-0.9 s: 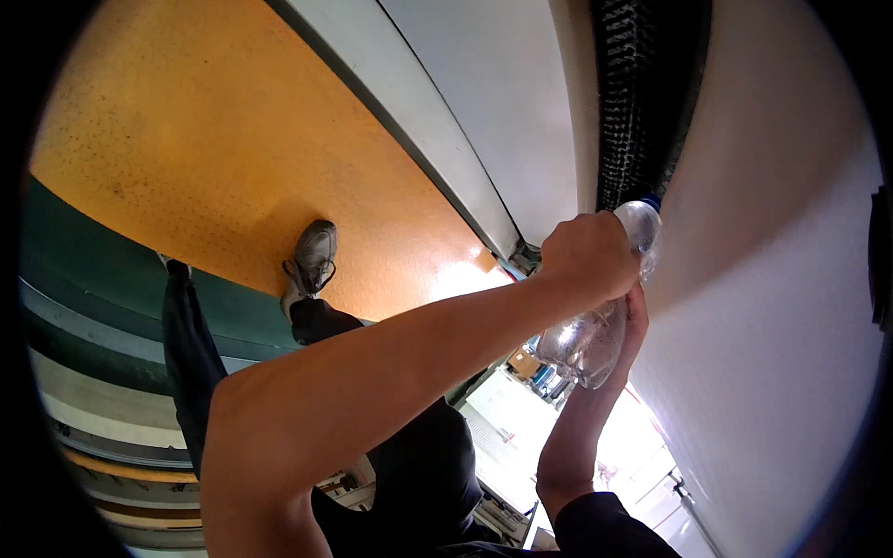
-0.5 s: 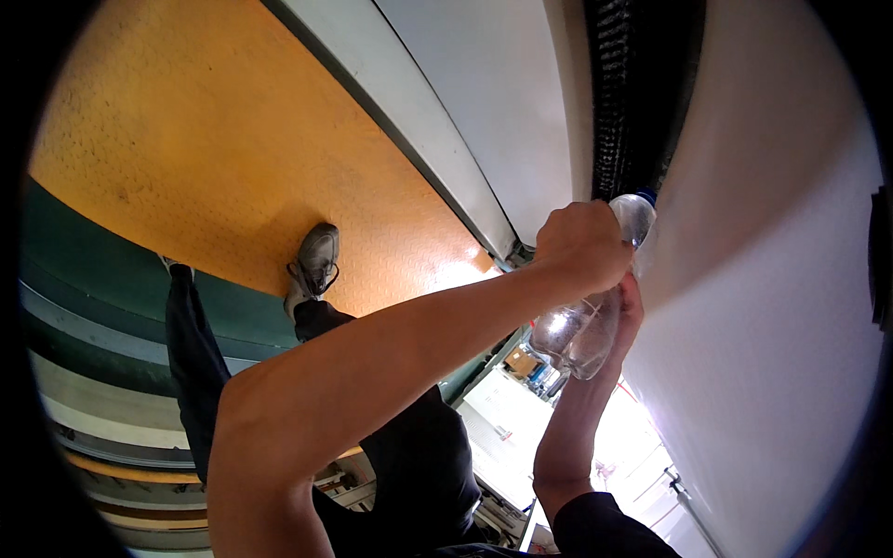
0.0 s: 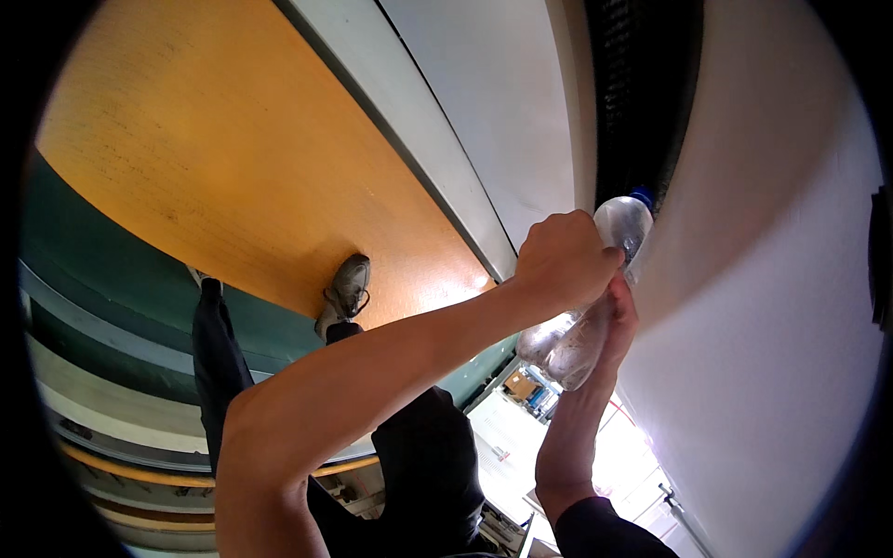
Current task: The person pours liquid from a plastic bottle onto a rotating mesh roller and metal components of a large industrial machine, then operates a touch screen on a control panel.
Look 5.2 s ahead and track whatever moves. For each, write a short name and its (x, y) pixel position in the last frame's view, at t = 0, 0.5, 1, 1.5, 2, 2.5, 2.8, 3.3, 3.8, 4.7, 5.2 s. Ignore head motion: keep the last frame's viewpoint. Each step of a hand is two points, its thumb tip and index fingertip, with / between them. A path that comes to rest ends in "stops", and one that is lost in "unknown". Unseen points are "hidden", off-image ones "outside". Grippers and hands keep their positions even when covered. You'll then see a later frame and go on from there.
clear plastic bottle with blue cap: (587, 296) (617, 279) (638, 251) (811, 90) hidden hidden hidden hidden hidden hidden hidden
left hand: (616, 252)/(586, 270) (656, 213)/(616, 236) (692, 168)/(628, 203) unknown
right hand: (621, 271)/(597, 255) (665, 244)/(632, 219) (691, 216)/(643, 188) unknown

